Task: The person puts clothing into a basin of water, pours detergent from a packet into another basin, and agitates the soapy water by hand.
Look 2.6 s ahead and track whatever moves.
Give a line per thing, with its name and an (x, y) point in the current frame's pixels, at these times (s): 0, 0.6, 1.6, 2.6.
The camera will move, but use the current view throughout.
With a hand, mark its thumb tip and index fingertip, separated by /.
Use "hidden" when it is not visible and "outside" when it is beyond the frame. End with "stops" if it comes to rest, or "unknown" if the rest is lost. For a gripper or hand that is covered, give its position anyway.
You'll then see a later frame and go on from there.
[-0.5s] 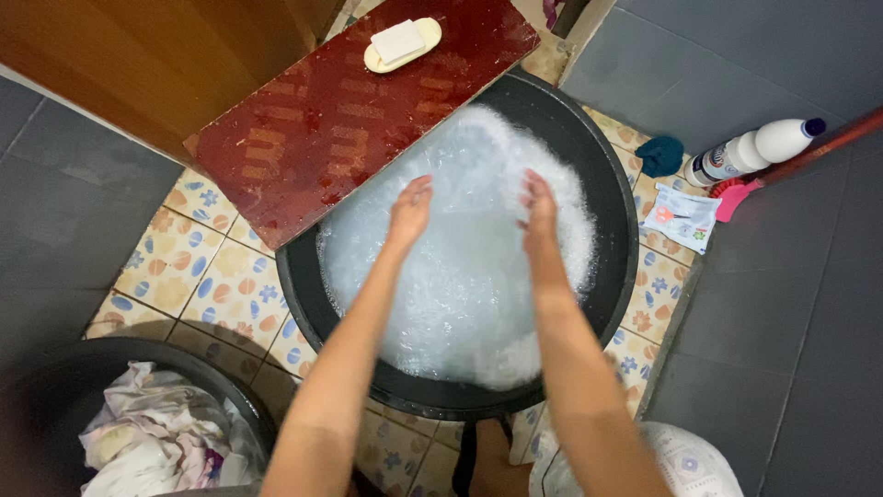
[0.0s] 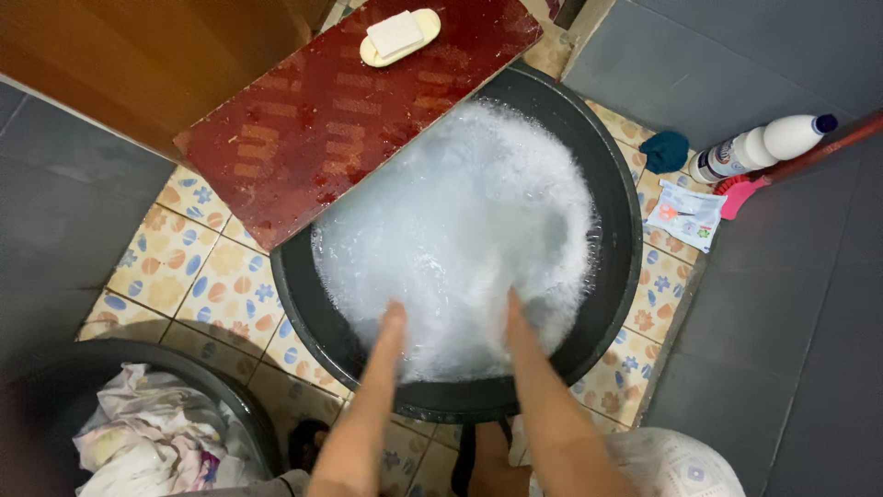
left hand: (406, 294)/(415, 293) (441, 172)/(444, 180) (374, 246)/(370, 244) (420, 238)/(423, 228)
right hand: (495, 286)/(483, 282) (460, 196)/(449, 189) (515, 212)/(519, 212) (450, 201)/(444, 193)

